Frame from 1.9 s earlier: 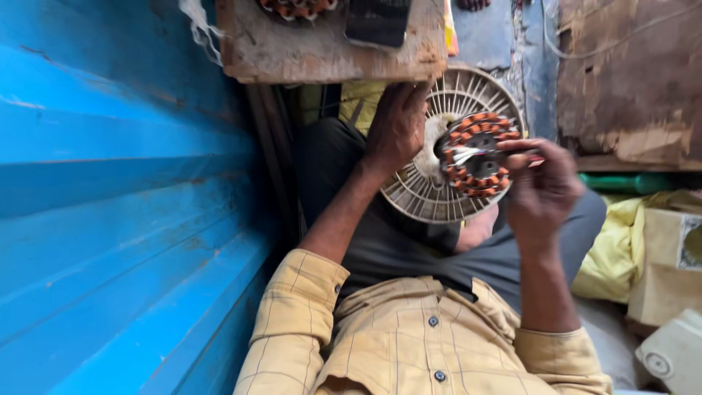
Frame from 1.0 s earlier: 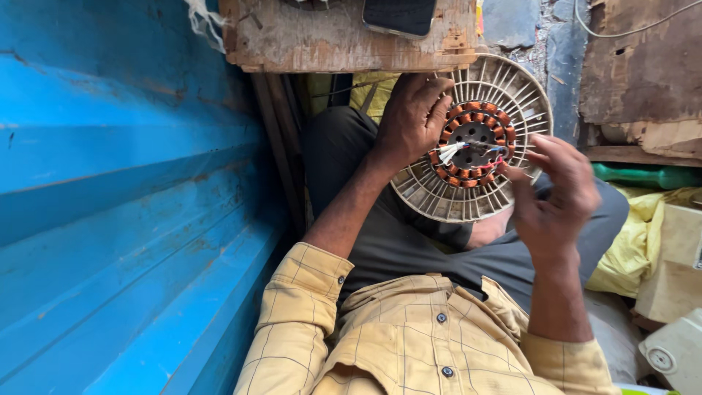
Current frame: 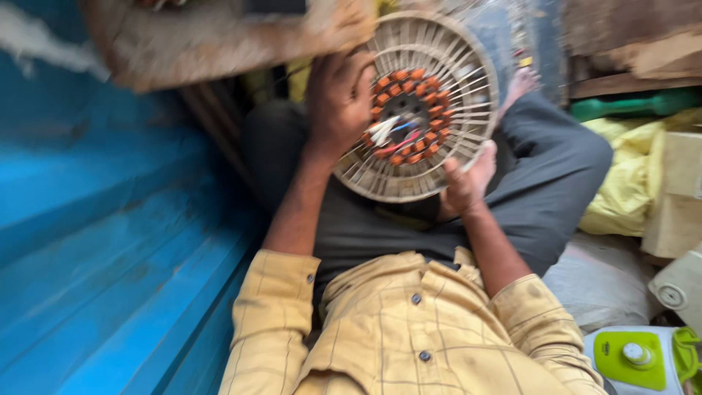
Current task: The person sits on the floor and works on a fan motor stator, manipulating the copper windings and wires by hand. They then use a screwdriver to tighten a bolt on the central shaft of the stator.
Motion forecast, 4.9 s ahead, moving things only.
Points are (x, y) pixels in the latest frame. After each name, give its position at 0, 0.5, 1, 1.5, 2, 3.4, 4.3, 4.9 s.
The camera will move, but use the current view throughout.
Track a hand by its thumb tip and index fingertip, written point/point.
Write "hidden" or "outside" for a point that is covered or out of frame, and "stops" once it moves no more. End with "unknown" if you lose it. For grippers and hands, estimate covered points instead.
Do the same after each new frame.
left hand: (369, 68)/(372, 55) (362, 64)/(366, 50) (366, 62)/(367, 49) (367, 61)/(369, 49) (370, 58)/(371, 48) (372, 57)/(372, 47) (357, 82)/(347, 55) outside
right hand: (448, 163)/(466, 130) (435, 175)/(441, 139) (448, 174)/(448, 151) (448, 164)/(461, 145) (447, 144)/(466, 132) (447, 140)/(466, 127) (445, 151)/(450, 125) (441, 153)/(447, 136)

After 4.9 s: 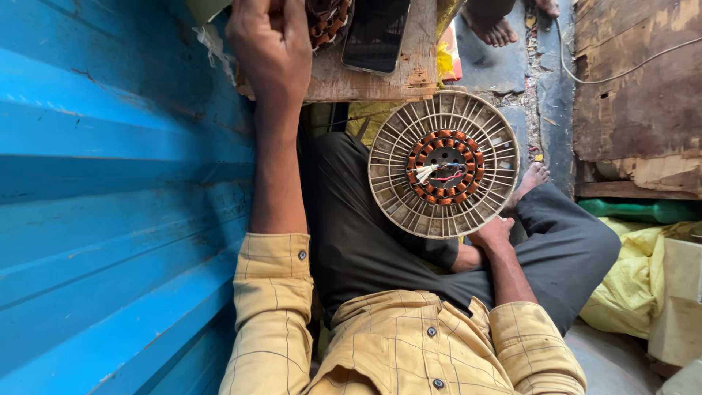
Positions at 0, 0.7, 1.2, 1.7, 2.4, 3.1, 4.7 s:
left hand: outside outside/(302, 9) unknown
right hand: (462, 220)/(469, 207) (461, 218)/(470, 204) (462, 219)/(469, 204) (470, 227)/(471, 213) (429, 217)/(488, 161) (432, 215)/(492, 157) (435, 221)/(485, 160)

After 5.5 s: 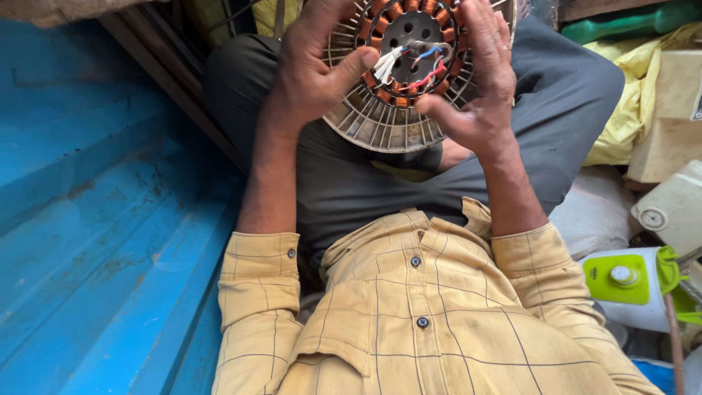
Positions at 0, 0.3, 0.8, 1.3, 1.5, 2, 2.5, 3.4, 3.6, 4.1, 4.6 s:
copper-wound stator with white, red and blue leads: (411, 46) (407, 45) (404, 55) (410, 54) (410, 54) (411, 52) (413, 57) (429, 43) (431, 39) (425, 24) (425, 32)
left hand: (374, 55)/outside (351, 31)/outside (373, 78)/outside (358, 43)/outside (353, 37)/outside (351, 29)/outside (351, 30)/outside (371, 13)/outside outside outside outside
right hand: (412, 102)/(467, 8) (419, 82)/(458, 8) (399, 108)/(447, 13) (398, 107)/(448, 13) (402, 109)/(449, 16) (437, 63)/(462, 26) (429, 64)/(446, 42) (435, 25)/outside (433, 24)/outside (430, 23)/outside (430, 23)/outside

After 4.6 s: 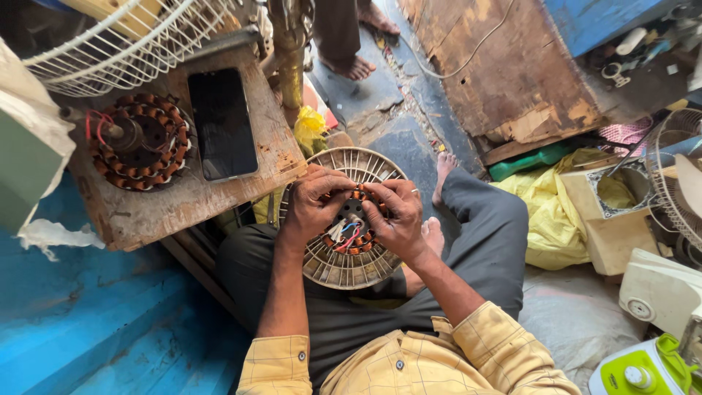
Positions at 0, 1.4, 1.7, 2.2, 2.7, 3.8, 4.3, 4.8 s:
left hand: (349, 193)/(351, 184) (341, 193)/(348, 183) (332, 188)/(341, 173) (333, 184)/(343, 169) (332, 184)/(342, 179) (333, 191)/(339, 200) (344, 217)/(338, 189) (345, 196)/(341, 189)
right hand: (365, 205)/(369, 186) (365, 204)/(371, 184) (368, 204)/(372, 188) (402, 213)/(413, 188) (380, 246)/(376, 237) (362, 258)/(371, 230) (355, 262)/(368, 236) (362, 251)/(382, 215)

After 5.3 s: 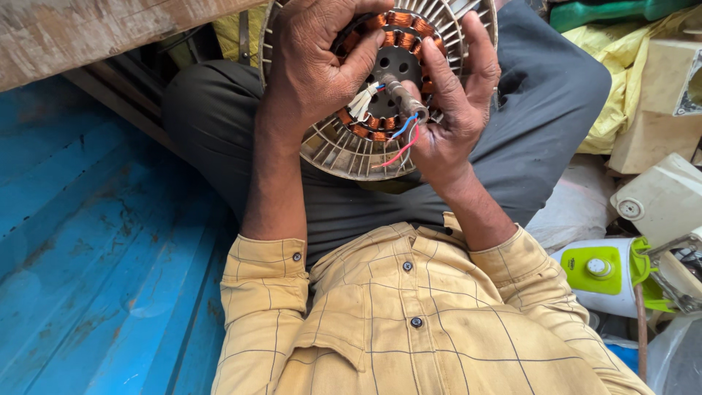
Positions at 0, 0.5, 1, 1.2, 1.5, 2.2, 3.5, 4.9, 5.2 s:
copper-wound stator with white, red and blue leads: (386, 75) (388, 74) (391, 75) (386, 72) (385, 73) (387, 76) (379, 69) (375, 54) (376, 52)
left hand: (385, 30)/(383, 4) (378, 29)/(380, 4) (355, 23)/(379, 4) (346, 104)/(362, 81) (361, 116)/(359, 79) (346, 111)/(333, 82) (337, 94)/(313, 53) (334, 78)/(311, 35) (333, 74)/(309, 30)
right hand: (405, 82)/(427, 43) (406, 78)/(452, 30) (408, 73)/(445, 39) (407, 71)/(445, 31) (405, 69)/(442, 29) (454, 98)/(466, 87) outside outside outside

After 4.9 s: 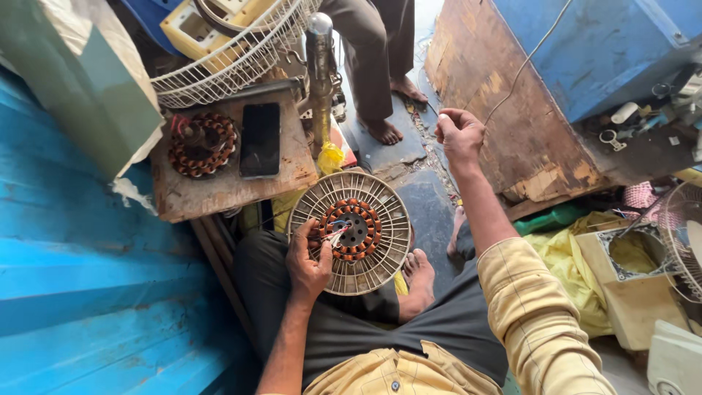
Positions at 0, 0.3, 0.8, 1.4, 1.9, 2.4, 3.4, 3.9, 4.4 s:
left hand: (326, 242)/(314, 220) (326, 241)/(313, 218) (323, 241)/(311, 218) (325, 241)/(313, 220) (326, 242)/(314, 221) (326, 243)/(315, 221) (323, 243)/(318, 226) (333, 245)/(319, 221) (375, 265)/(340, 207)
right hand: (442, 112)/(441, 110) (469, 94)/(455, 94) (511, 74)/(459, 74) (393, 222)/(382, 238) (365, 254)/(367, 254) (363, 260)/(367, 257) (457, 224)/(484, 196) (435, 259)/(436, 243) (401, 288)/(406, 266)

